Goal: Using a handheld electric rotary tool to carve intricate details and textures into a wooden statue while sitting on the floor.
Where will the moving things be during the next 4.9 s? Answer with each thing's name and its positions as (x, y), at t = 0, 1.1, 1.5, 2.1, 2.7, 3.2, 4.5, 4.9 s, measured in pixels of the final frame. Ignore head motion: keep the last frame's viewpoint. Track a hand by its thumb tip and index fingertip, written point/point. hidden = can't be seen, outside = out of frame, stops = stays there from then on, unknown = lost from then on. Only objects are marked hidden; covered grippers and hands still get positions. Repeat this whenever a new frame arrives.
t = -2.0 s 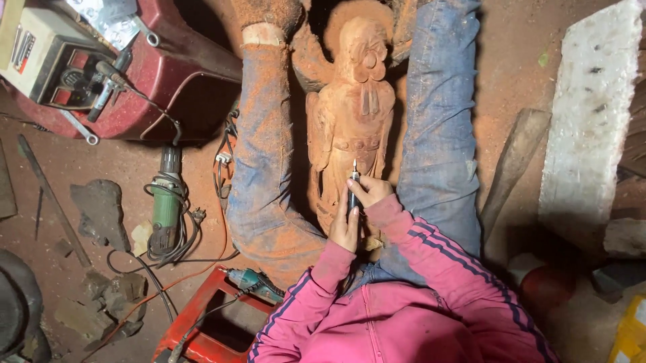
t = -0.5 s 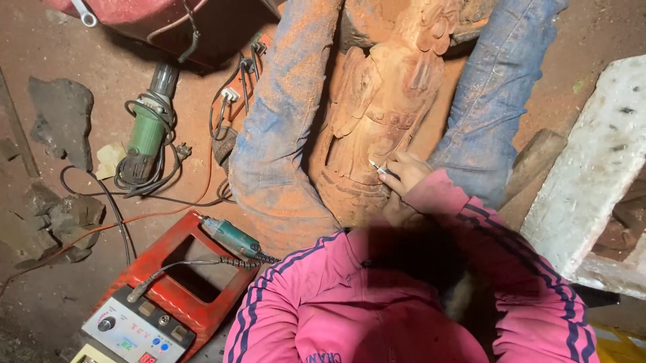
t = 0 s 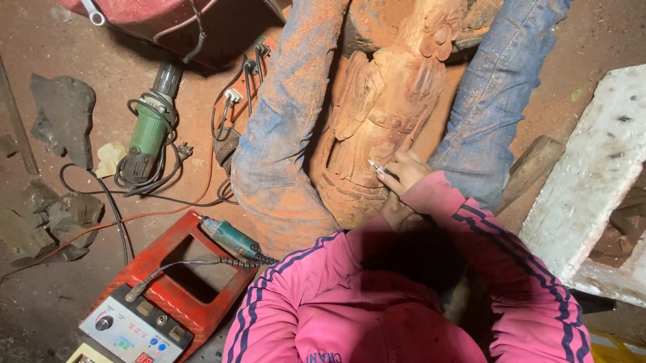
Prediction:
black handheld rotary carving tool: (390, 176) (389, 174) (398, 187) (398, 194) (397, 199) (395, 200) (396, 194) (402, 197)
left hand: (419, 206)/(407, 181) (417, 204)/(410, 183) (415, 203)/(409, 185) (413, 206)/(411, 194) (407, 206)/(408, 200) (408, 203)/(410, 196) (398, 188)/(401, 174) (406, 205)/(412, 198)
right hand: (379, 176)/(393, 179) (371, 172)/(389, 178) (371, 169)/(386, 177) (375, 169)/(395, 183) (376, 171)/(399, 186) (376, 168)/(396, 184) (373, 155)/(383, 162) (391, 171)/(395, 187)

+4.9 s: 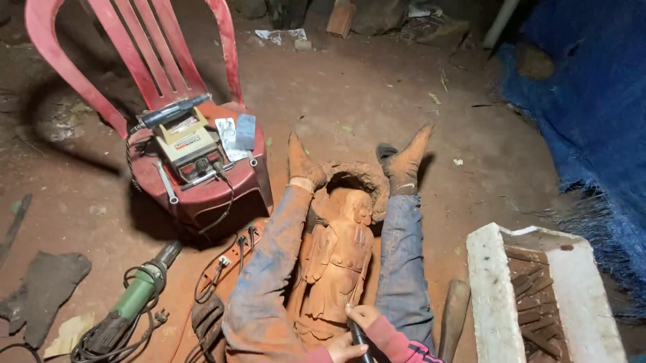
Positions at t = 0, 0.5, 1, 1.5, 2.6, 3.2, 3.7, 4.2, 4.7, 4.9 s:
black handheld rotary carving tool: (359, 338) (373, 338) (390, 351) (377, 336) (368, 327) (368, 329) (364, 314) stops
left hand: (364, 347)/(368, 344) (352, 335)/(340, 306) (345, 357)/(338, 313) (334, 359)/(334, 310) (341, 351)/(331, 312) (360, 357)/(346, 314) (393, 332)/(363, 315) (393, 323)/(362, 313) stops
right hand: (348, 310)/(353, 326) (378, 305)/(370, 320) (397, 317)/(386, 332) (372, 305)/(368, 322) (356, 303)/(356, 317) (357, 303)/(353, 316) (349, 300)/(354, 303) (346, 301)/(352, 305) stops

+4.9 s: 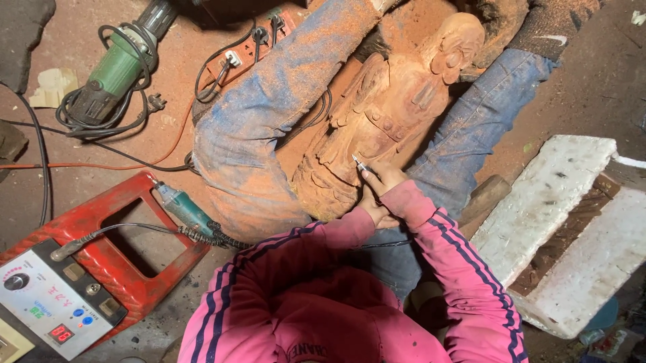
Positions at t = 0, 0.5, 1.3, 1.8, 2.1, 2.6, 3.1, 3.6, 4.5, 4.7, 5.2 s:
black handheld rotary carving tool: (373, 186) (375, 186) (375, 189) (375, 186) (371, 191) (370, 192) (369, 195) (375, 194) (371, 196) (363, 203) (328, 211)
left hand: (396, 207)/(368, 182) (398, 207)/(371, 180) (396, 211)/(368, 187) (394, 209)/(370, 181) (391, 213)/(366, 188) (390, 213)/(363, 186) (388, 218)/(362, 190) (383, 215)/(363, 186) (378, 215)/(367, 187) (370, 220)/(357, 194) (326, 230)/(331, 199)
right hand: (359, 170)/(363, 175) (366, 172)/(369, 176) (365, 175)/(369, 180) (367, 174)/(370, 178) (362, 175)/(364, 181) (358, 172)/(360, 178) (359, 179)/(362, 185) (361, 171)/(363, 179) (360, 170)/(362, 180) (349, 175)/(350, 184) (341, 196)/(330, 201)

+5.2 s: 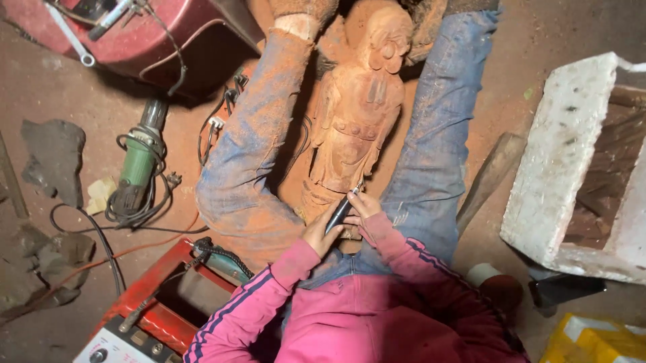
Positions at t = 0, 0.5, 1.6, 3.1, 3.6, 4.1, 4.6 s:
black handheld rotary carving tool: (340, 212) (332, 207) (322, 201) (318, 202) (333, 194) (322, 201) (316, 201)
left hand: (342, 230)/(337, 200) (336, 220)/(336, 193) (327, 215)/(331, 188) (317, 216)/(323, 191) (333, 209)/(336, 181) (321, 217)/(325, 190) (313, 216)/(321, 190)
right hand: (349, 194)/(344, 201) (340, 186)/(334, 191) (332, 179)/(325, 186) (330, 182)/(322, 195) (340, 172)/(331, 184) (331, 182)/(325, 196) (328, 183)/(318, 193)

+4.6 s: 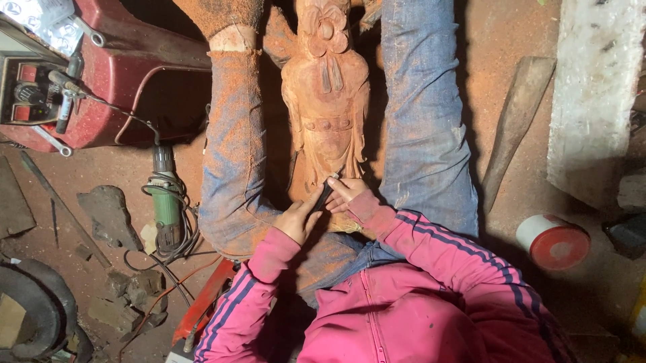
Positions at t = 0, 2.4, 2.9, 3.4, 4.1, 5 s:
black handheld rotary carving tool: (322, 199) (347, 221) (355, 221) (358, 225) (326, 214) (324, 195)
left hand: (319, 215)/(321, 188) (358, 243)/(345, 210) (365, 240)/(354, 209) (366, 244)/(355, 215) (329, 231)/(324, 202) (325, 208)/(328, 181)

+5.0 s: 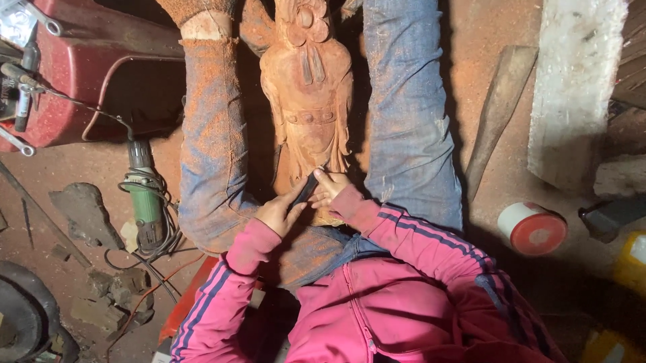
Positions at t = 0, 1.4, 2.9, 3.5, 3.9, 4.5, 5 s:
black handheld rotary carving tool: (305, 192) (316, 191) (323, 189) (358, 198) (367, 192) (392, 197) (386, 181)
left hand: (306, 205)/(308, 178) (315, 210)/(314, 181) (324, 207)/(321, 179) (369, 211)/(356, 190) (384, 201)/(371, 178) (414, 202)/(401, 178) (412, 192)/(393, 168)
right hand: (316, 169)/(314, 182) (321, 169)/(318, 181) (328, 165)/(324, 180) (341, 173)/(345, 187) (338, 184)/(347, 187) (366, 192)/(372, 199) (356, 183)/(368, 182)

